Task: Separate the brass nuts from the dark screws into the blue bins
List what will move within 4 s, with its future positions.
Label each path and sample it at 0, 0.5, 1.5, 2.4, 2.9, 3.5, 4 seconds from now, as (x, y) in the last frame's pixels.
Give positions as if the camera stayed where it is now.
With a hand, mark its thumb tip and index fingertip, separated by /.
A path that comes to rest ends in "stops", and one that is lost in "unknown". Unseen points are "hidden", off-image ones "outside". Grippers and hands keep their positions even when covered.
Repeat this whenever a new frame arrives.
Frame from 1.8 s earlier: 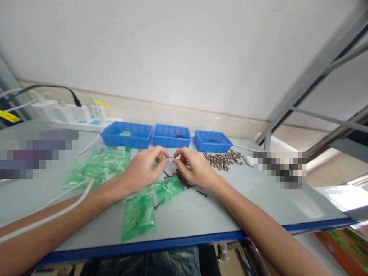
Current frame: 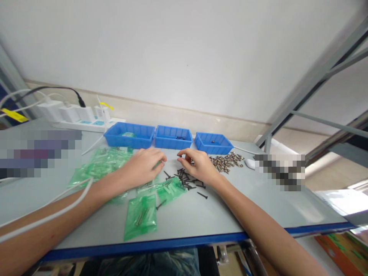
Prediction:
left hand: (163, 164)/(165, 164) (159, 166)/(159, 166) (162, 166)/(159, 168) (160, 168)/(162, 171) (160, 169)/(156, 173) (157, 167)/(159, 170) (159, 166)/(163, 160)
right hand: (179, 159)/(177, 156) (181, 148)/(180, 142) (169, 168)/(167, 168) (172, 165)/(171, 168) (168, 166)/(165, 169) (168, 166)/(164, 169) (165, 169)/(163, 171)

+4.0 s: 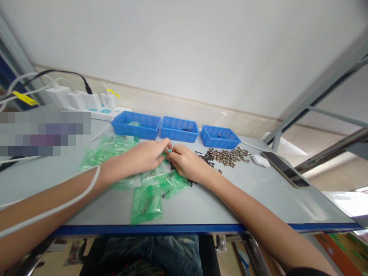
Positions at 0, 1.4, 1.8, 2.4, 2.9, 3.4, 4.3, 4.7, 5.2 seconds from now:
dark screw: hidden hidden hidden (173, 155) (175, 152) (175, 151) (175, 149) (175, 146) (182, 151)
left hand: (164, 156)/(168, 150) (168, 160)/(167, 159) (169, 158)/(167, 159) (172, 158)/(168, 158) (173, 157)/(170, 159) (171, 153)/(168, 157) (171, 151)/(170, 150) (171, 151)/(170, 149) (170, 157)/(171, 156)
right hand: (170, 159)/(168, 161) (173, 156)/(172, 159) (172, 157)/(172, 160) (174, 154)/(170, 151) (176, 152)/(172, 149) (178, 153)/(176, 152) (177, 154)/(175, 150) (181, 149)/(179, 147) (181, 153)/(180, 150)

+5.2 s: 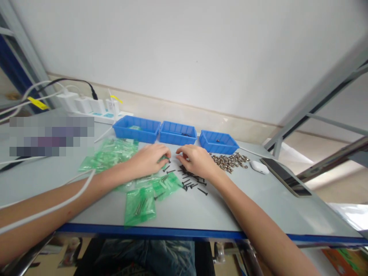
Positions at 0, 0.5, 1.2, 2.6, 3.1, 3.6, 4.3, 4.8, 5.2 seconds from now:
dark screw: (179, 155) (170, 159) (170, 162) (170, 157) (168, 159) hidden hidden (169, 156) (169, 154)
left hand: (167, 160)/(168, 159) (166, 159)/(166, 159) (166, 159)/(167, 158) (168, 161)/(166, 161) (167, 161)/(165, 161) (167, 161)/(166, 161) (167, 154)/(166, 159) (167, 154)/(166, 157) (167, 154)/(173, 151)
right hand: (178, 156)/(177, 154) (173, 162)/(171, 161) (173, 166)/(171, 164) (173, 159)/(173, 160) (171, 162)/(171, 163) stops

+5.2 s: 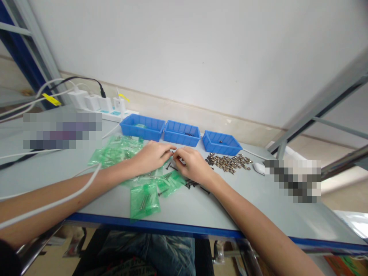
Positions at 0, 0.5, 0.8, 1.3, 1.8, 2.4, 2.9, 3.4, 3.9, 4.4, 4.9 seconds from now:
right hand: (176, 158)/(174, 161) (177, 156)/(173, 155) (177, 156)/(173, 151) (178, 157)/(172, 151) (178, 157)/(172, 151) (180, 156)/(172, 148) (181, 154)/(179, 154) (180, 154)/(178, 151) stops

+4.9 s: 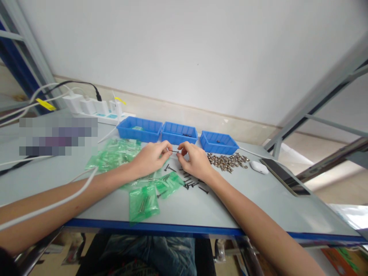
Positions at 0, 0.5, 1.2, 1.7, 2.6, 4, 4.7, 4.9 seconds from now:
dark screw: (175, 151) (175, 151) (174, 152) (174, 150) (199, 125) hidden hidden hidden
dark screw: hidden hidden hidden hidden hidden (173, 155) (175, 149) (176, 146)
left hand: (170, 153)/(171, 153) (170, 153)/(170, 154) (172, 154)/(171, 154) (172, 152)/(172, 153) (174, 168)/(174, 167) (169, 155)/(171, 159) (172, 150)/(172, 154) (174, 147)/(172, 152)
right hand: (179, 155)/(177, 150) (179, 154)/(178, 151) (178, 153)/(178, 153) (177, 154)/(177, 150) (198, 130)/(199, 128) (175, 154)/(178, 161) (180, 149)/(178, 150) (178, 148)/(177, 150)

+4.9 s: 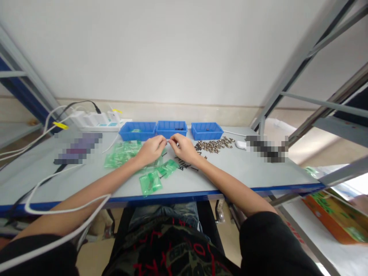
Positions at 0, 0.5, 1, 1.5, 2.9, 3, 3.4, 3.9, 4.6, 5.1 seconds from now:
right hand: (170, 141)/(170, 143) (175, 143)/(173, 143) (162, 160)/(162, 158) (148, 195)/(156, 197) (171, 148)/(169, 147) (172, 147)/(170, 146) (172, 143)/(173, 146) (172, 146)/(171, 146) (172, 144)/(172, 147) (173, 144)/(171, 143)

